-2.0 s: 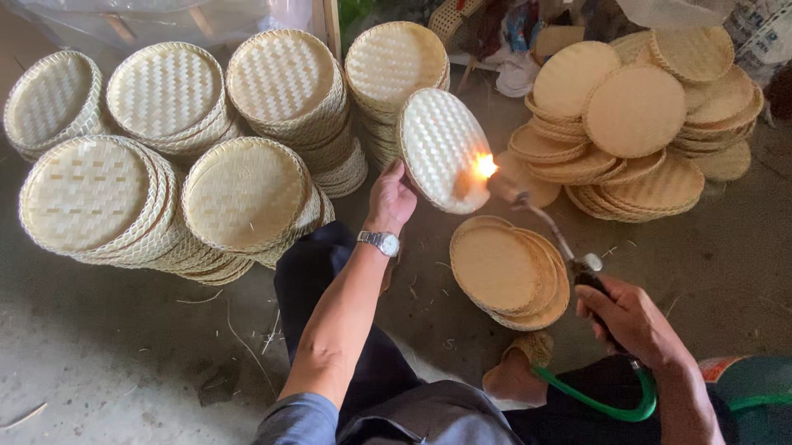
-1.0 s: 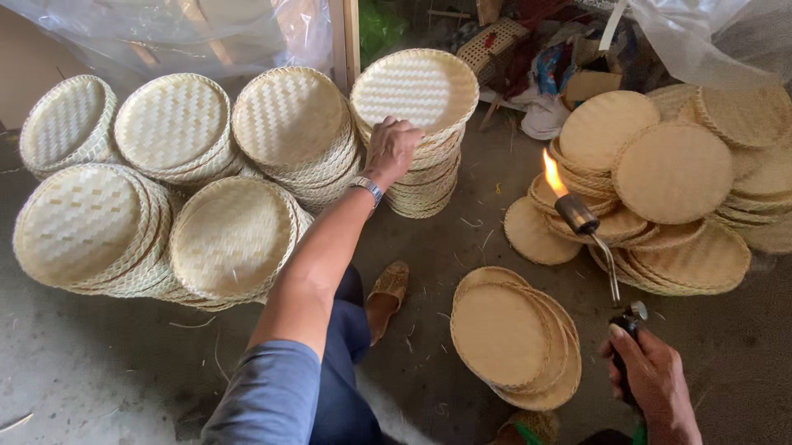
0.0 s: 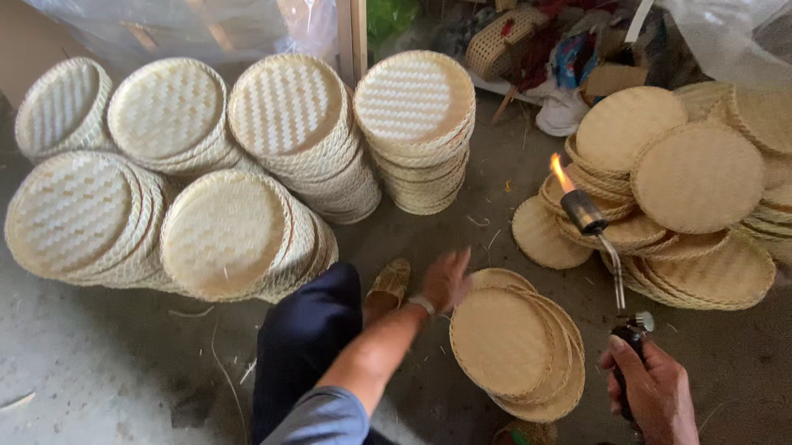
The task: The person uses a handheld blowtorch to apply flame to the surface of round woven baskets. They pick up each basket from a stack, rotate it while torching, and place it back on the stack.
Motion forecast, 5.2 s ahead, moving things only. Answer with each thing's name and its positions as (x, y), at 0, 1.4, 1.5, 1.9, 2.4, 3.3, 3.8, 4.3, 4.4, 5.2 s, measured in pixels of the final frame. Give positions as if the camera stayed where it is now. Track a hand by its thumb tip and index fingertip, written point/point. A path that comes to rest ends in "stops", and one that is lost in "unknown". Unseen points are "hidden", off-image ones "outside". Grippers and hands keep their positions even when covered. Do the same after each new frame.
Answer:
blowtorch with green hose: (621, 311) (603, 385) (571, 388) (521, 385) (542, 387) (580, 382) (584, 379) (583, 373) (591, 370) (584, 367)
round woven bamboo basket: (500, 341) (443, 180) (432, 169) (421, 166) (424, 181) (441, 224) (438, 234) (443, 250) (444, 252) (444, 267)
left hand: (472, 281)/(465, 249) (391, 234)/(391, 222) (385, 226)/(382, 216) (375, 227)/(371, 206) (372, 228)/(372, 209) (378, 244)/(384, 230) (378, 246)/(383, 234) (385, 248)/(382, 235) (385, 248)/(383, 231) (394, 250)/(391, 227)
right hand: (621, 339)/(610, 365) (593, 424)/outside (560, 431)/outside (522, 426)/outside (538, 421)/outside (582, 410)/outside (580, 410)/outside (585, 404)/(582, 436) stops

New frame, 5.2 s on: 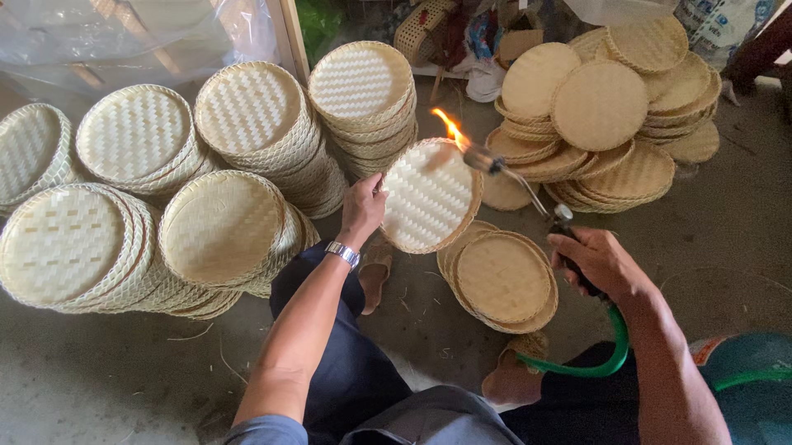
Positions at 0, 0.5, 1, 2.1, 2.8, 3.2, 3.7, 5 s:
blowtorch with green hose: (549, 219) (529, 217) (582, 227) (571, 213) (512, 256) (501, 247) (542, 247) (547, 241)
round woven bamboo basket: (429, 195) (440, 197) (454, 180) (492, 263) (440, 216) (432, 211) (436, 202) (419, 170)
left hand: (386, 191)/(379, 174) (396, 196)/(390, 179) (412, 223)/(406, 211) (456, 219)/(455, 192) (401, 209)/(397, 206) (392, 205)/(389, 199) (388, 201)/(385, 195) (371, 197)/(370, 188)
right hand: (558, 239)/(561, 267) (534, 239)/(537, 263) (562, 245)/(563, 259) (554, 254)/(567, 251) (522, 281)/(525, 299) (511, 270)/(515, 293) (540, 266)/(543, 291) (549, 264)/(553, 291)

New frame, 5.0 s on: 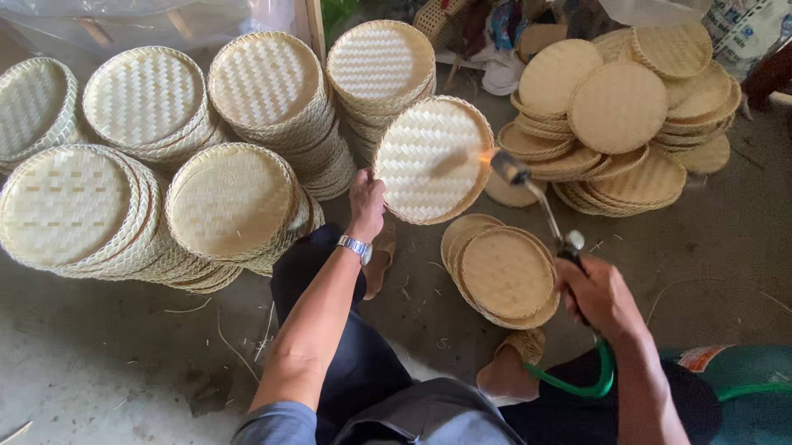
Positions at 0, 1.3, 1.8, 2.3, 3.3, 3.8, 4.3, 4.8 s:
blowtorch with green hose: (561, 241) (543, 229) (590, 259) (533, 261) (515, 255) (506, 278) (529, 274) (561, 256)
round woven bamboo basket: (433, 159) (457, 204) (464, 250) (440, 207) (444, 175) (414, 149) (405, 144) (415, 140)
left hand: (383, 183)/(382, 174) (415, 210)/(415, 183) (436, 242)/(428, 247) (421, 193)/(420, 203) (408, 190)/(411, 181) (372, 171)/(378, 162) (351, 174)/(360, 165) (349, 163)/(355, 154)
right hand: (562, 264)/(562, 291) (546, 252)/(548, 278) (588, 278)/(583, 301) (539, 282)/(539, 305) (529, 277)/(530, 301) (519, 298)/(526, 323) (539, 293)/(541, 318) (566, 280)/(565, 307)

